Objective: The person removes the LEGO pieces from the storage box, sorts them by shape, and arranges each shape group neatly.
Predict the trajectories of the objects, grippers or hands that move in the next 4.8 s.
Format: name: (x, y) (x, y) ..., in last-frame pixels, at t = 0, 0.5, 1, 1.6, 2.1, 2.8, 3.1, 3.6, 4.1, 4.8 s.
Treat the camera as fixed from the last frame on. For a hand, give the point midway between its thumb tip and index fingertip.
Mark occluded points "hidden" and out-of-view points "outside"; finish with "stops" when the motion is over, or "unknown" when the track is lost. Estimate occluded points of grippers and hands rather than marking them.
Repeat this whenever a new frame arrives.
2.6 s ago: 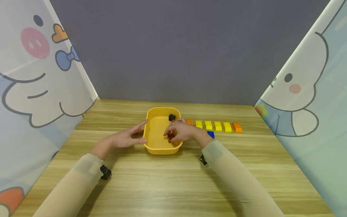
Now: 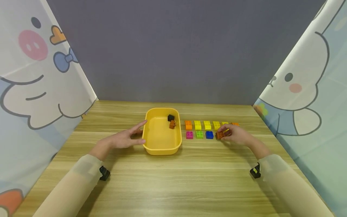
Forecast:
brown square LEGO brick: (172, 124) (172, 124) (172, 124) (172, 124) (172, 124) (169, 125) (166, 127) (165, 129) (164, 126) (192, 121)
right hand: (222, 138) (220, 137) (220, 137) (218, 129) (184, 122) (166, 127) (164, 128) (162, 131) (161, 128) (190, 123)

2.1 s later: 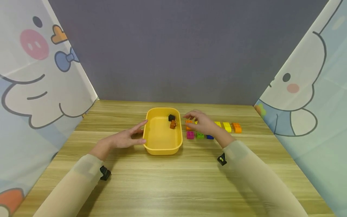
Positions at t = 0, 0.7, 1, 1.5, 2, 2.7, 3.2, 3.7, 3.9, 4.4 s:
brown square LEGO brick: (173, 124) (170, 125) (167, 127) (166, 129) (164, 126) (192, 121) (221, 125) (230, 137) stops
right hand: (185, 122) (167, 127) (164, 128) (163, 131) (161, 128) (191, 123) (222, 127) (232, 138) stops

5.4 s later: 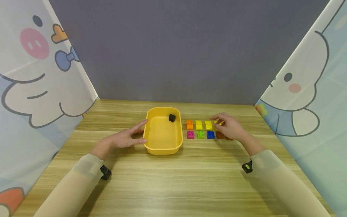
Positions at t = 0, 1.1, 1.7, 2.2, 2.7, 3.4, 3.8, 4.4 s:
black LEGO brick: (172, 118) (170, 118) (163, 127) (164, 127) (163, 123) (216, 122) (238, 133) (240, 137)
right hand: (213, 123) (166, 118) (164, 124) (162, 128) (161, 124) (217, 124) (241, 135) (243, 138)

